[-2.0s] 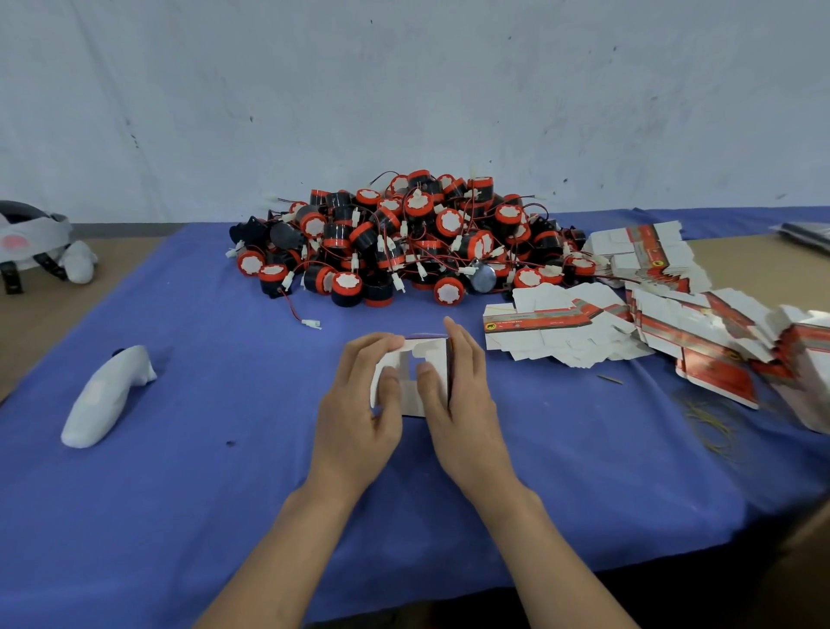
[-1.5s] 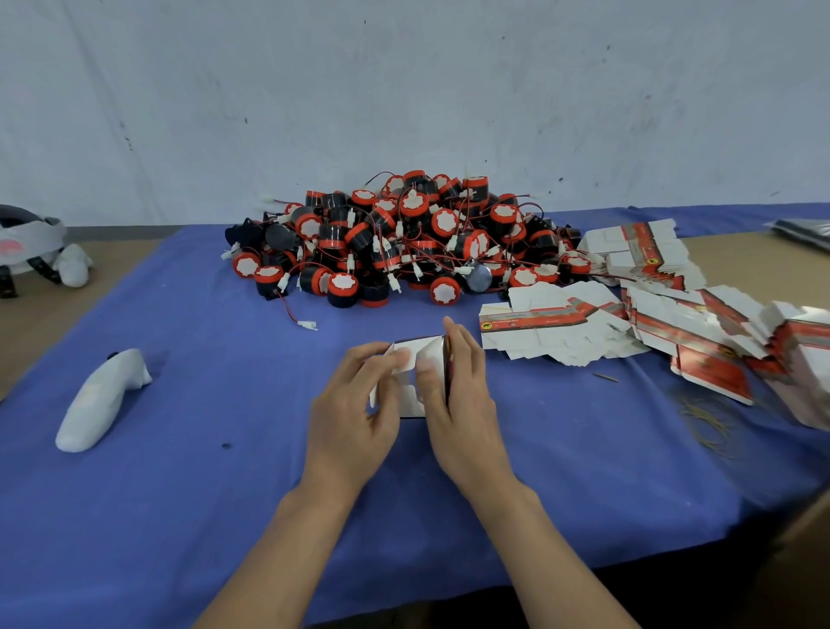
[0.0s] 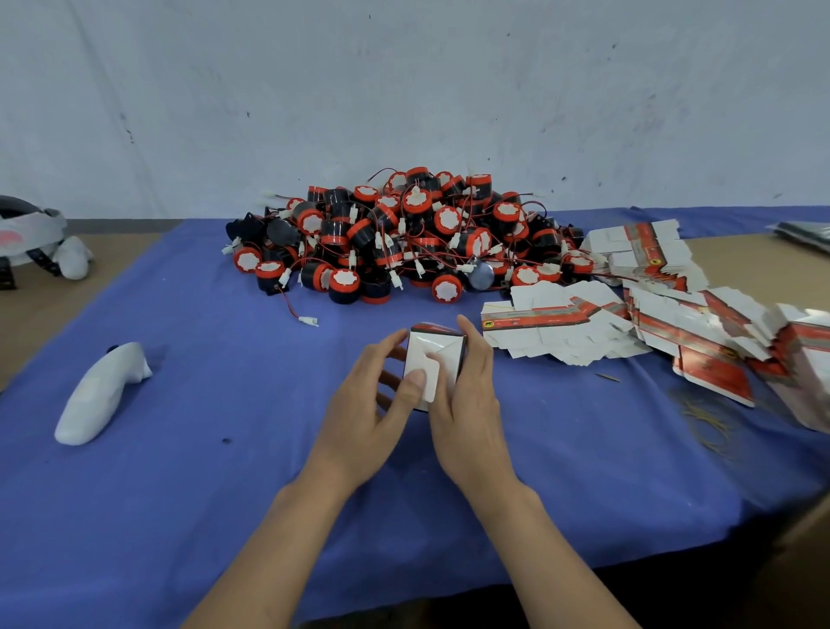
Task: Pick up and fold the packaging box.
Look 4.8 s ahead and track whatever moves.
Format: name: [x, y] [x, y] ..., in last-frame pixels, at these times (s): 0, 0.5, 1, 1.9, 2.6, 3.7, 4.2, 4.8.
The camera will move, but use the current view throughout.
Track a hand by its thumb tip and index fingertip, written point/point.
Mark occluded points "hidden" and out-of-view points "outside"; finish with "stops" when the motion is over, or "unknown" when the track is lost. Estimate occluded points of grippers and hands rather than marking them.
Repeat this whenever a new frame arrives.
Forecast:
red and white packaging box: [434, 367] [422, 369] [419, 371] [406, 369] [411, 367] [417, 365] [417, 351] [417, 351]
left hand: [416, 368]/[413, 333] [418, 372]/[410, 328] [424, 373]/[401, 332] [410, 364]/[396, 328] [390, 360]/[397, 325] [393, 387]/[418, 366] [324, 335]/[318, 313] [354, 291]/[333, 264]
right hand: [436, 359]/[454, 314] [444, 350]/[447, 304] [440, 352]/[443, 304] [432, 358]/[420, 318] [441, 362]/[426, 324] [463, 386]/[469, 332] [482, 356]/[480, 338] [479, 340]/[460, 331]

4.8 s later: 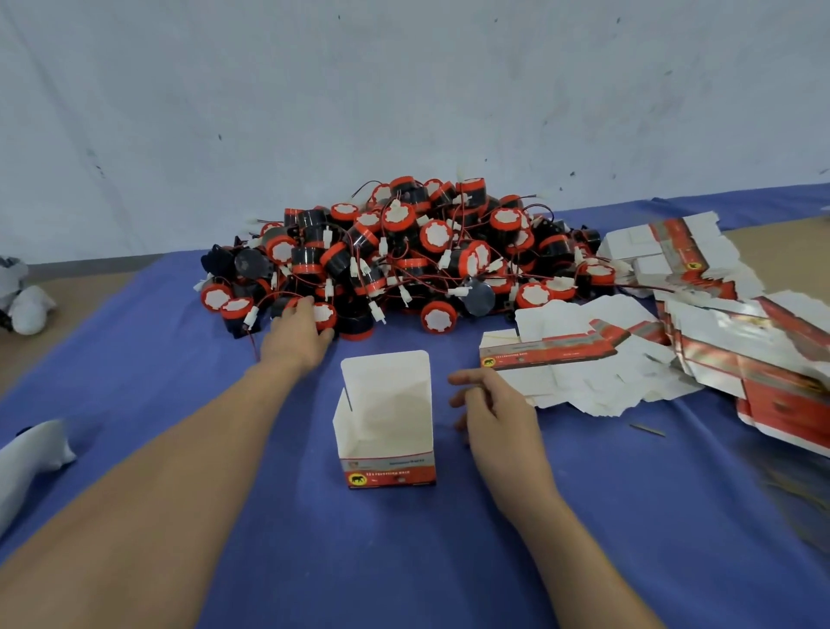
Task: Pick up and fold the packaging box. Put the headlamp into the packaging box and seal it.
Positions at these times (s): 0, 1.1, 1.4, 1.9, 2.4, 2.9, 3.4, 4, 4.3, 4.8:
red and black headlamp: [319, 318] [256, 486] [343, 524] [315, 544] [314, 544] [308, 550] [342, 521] [356, 508] [338, 516] [320, 481]
left hand: [330, 328]/[306, 297] [317, 497]/[248, 462] [348, 550]/[344, 481] [264, 505]/[280, 440] [295, 491]/[309, 468] [273, 488]/[304, 469] [296, 490]/[319, 486] [325, 519]/[339, 509] [312, 509]/[326, 511] [286, 469]/[303, 478]
right hand: [476, 389]/[449, 379] [337, 492]/[352, 423] [345, 484]/[364, 423] [318, 532]/[317, 437] [297, 537]/[320, 460] [278, 566]/[313, 491] [338, 510]/[368, 464] [359, 476]/[397, 455] [327, 500]/[378, 459] [398, 468]/[454, 376]

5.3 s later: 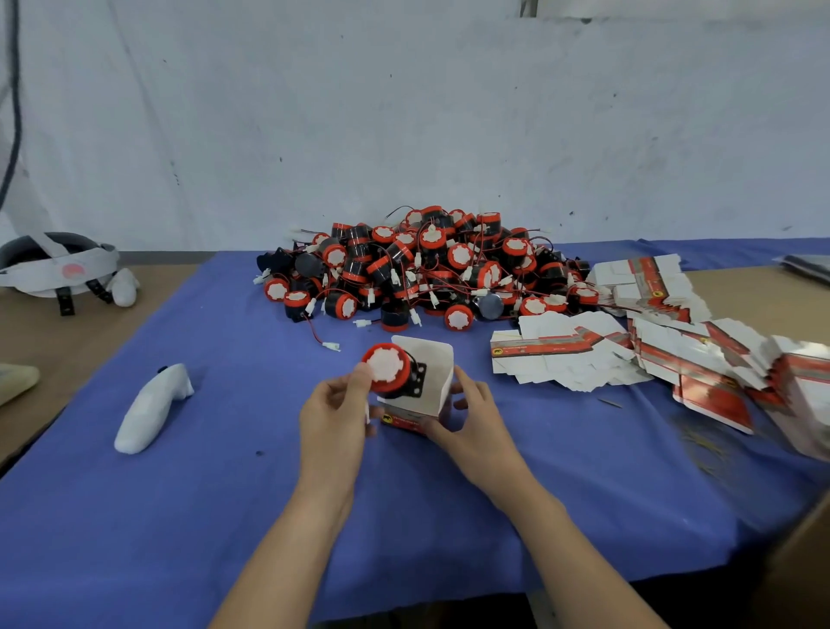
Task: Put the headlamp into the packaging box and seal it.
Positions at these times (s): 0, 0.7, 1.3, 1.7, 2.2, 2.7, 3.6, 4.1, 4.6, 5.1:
red and white packaging box: [420, 393] [434, 389] [432, 388] [430, 388] [428, 391] [428, 391] [418, 396] [419, 400] [417, 402] [416, 414]
red and black headlamp: [390, 370] [426, 396] [421, 394] [422, 393] [422, 394] [422, 393] [416, 397] [418, 399] hidden hidden
left hand: [360, 367]/[367, 384] [391, 387]/[390, 384] [402, 378]/[401, 369] [393, 384]/[399, 369] [385, 401]/[377, 396] [396, 396]/[387, 396] [378, 388]/[382, 366] [382, 408]/[400, 382] [393, 396]/[409, 398] [390, 400]/[384, 377]
right hand: [417, 416]/[443, 360] [421, 417]/[465, 348] [430, 415]/[428, 381] [433, 416]/[429, 387] [432, 414]/[428, 381] [432, 415]/[428, 383] [433, 421]/[420, 390] [447, 406]/[443, 378] [440, 409]/[434, 403] [450, 410]/[445, 394]

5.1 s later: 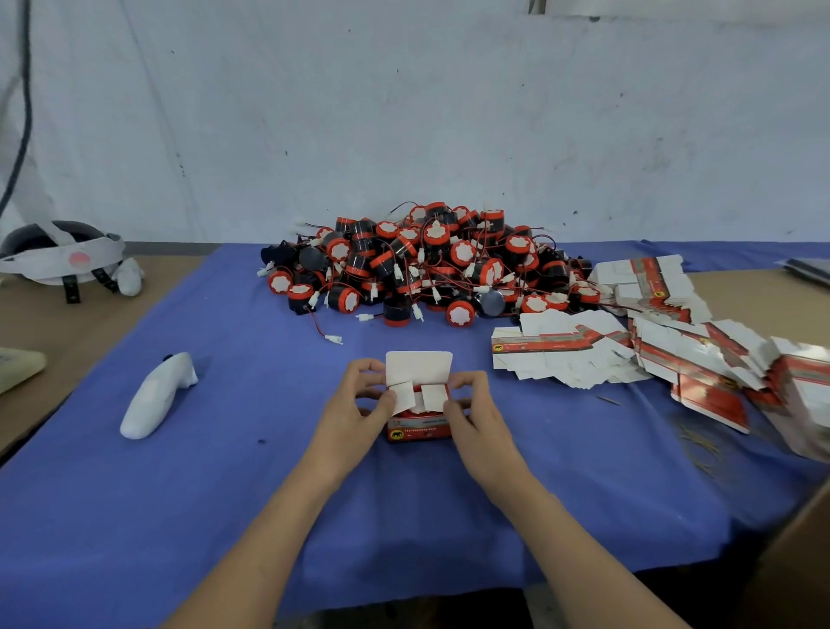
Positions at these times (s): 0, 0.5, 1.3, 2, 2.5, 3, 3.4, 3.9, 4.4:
left hand: [391, 392]/[386, 369] [368, 396]/[397, 399] [419, 415]/[421, 402] [410, 401]/[414, 394] [398, 402]/[415, 390] [399, 404]/[401, 404] [411, 415]/[406, 402] [413, 413]/[399, 410] [412, 411]/[397, 413]
right hand: [451, 403]/[446, 387] [459, 401]/[437, 394] [430, 406]/[418, 398] [434, 400]/[423, 394] [437, 399]/[425, 390] [441, 397]/[426, 393] [441, 401]/[426, 396] [425, 413]/[425, 391] [430, 410]/[421, 393]

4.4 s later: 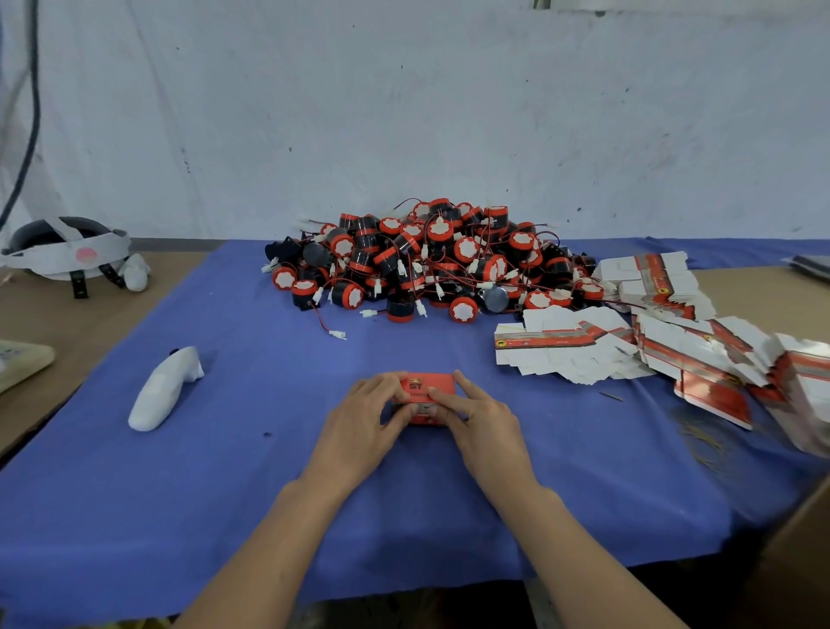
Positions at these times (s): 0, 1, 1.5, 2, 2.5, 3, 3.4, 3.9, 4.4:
red and white packaging box: [425, 398] [422, 405] [422, 403] [427, 402] [428, 400] [514, 363] outside hidden hidden
left hand: [415, 405]/[401, 407] [411, 395]/[410, 397] [415, 397]/[412, 389] [407, 394]/[413, 387] [388, 388]/[401, 381] [374, 406]/[380, 405] outside outside [441, 366]/[450, 363]
right hand: [433, 405]/[425, 387] [435, 398]/[434, 399] [435, 397]/[438, 398] [447, 391]/[446, 396] [421, 410]/[435, 401] [522, 365]/[537, 360] outside unknown

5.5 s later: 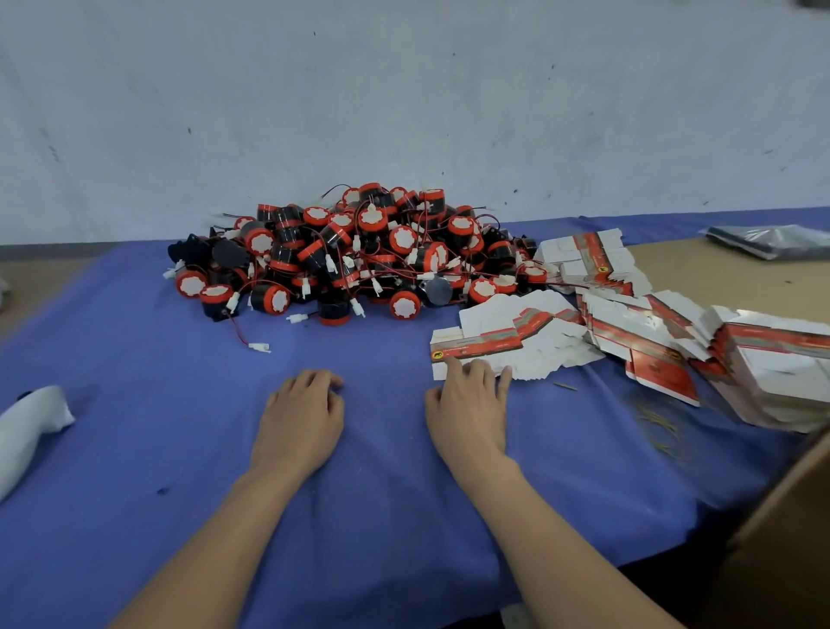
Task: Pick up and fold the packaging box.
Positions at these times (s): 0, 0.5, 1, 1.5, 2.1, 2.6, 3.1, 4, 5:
flat red and white packaging box: [477, 346] [457, 356] [406, 379] [395, 389] [379, 433] [371, 434] [353, 405] [375, 371] [379, 381]
left hand: [328, 392]/[337, 383] [326, 391]/[337, 384] [330, 391]/[340, 386] [366, 403]/[374, 381] [333, 405]/[366, 393] [334, 395]/[351, 397] [284, 388]/[290, 373] [359, 391]/[344, 347] [342, 380]/[339, 381]
right hand: [445, 385]/[452, 362] [428, 381]/[445, 367] [398, 393]/[392, 372] [436, 381]/[441, 344] [390, 399]/[377, 388] [365, 418]/[362, 394] [382, 409]/[392, 380] [384, 397]/[392, 367] [393, 401]/[404, 340]

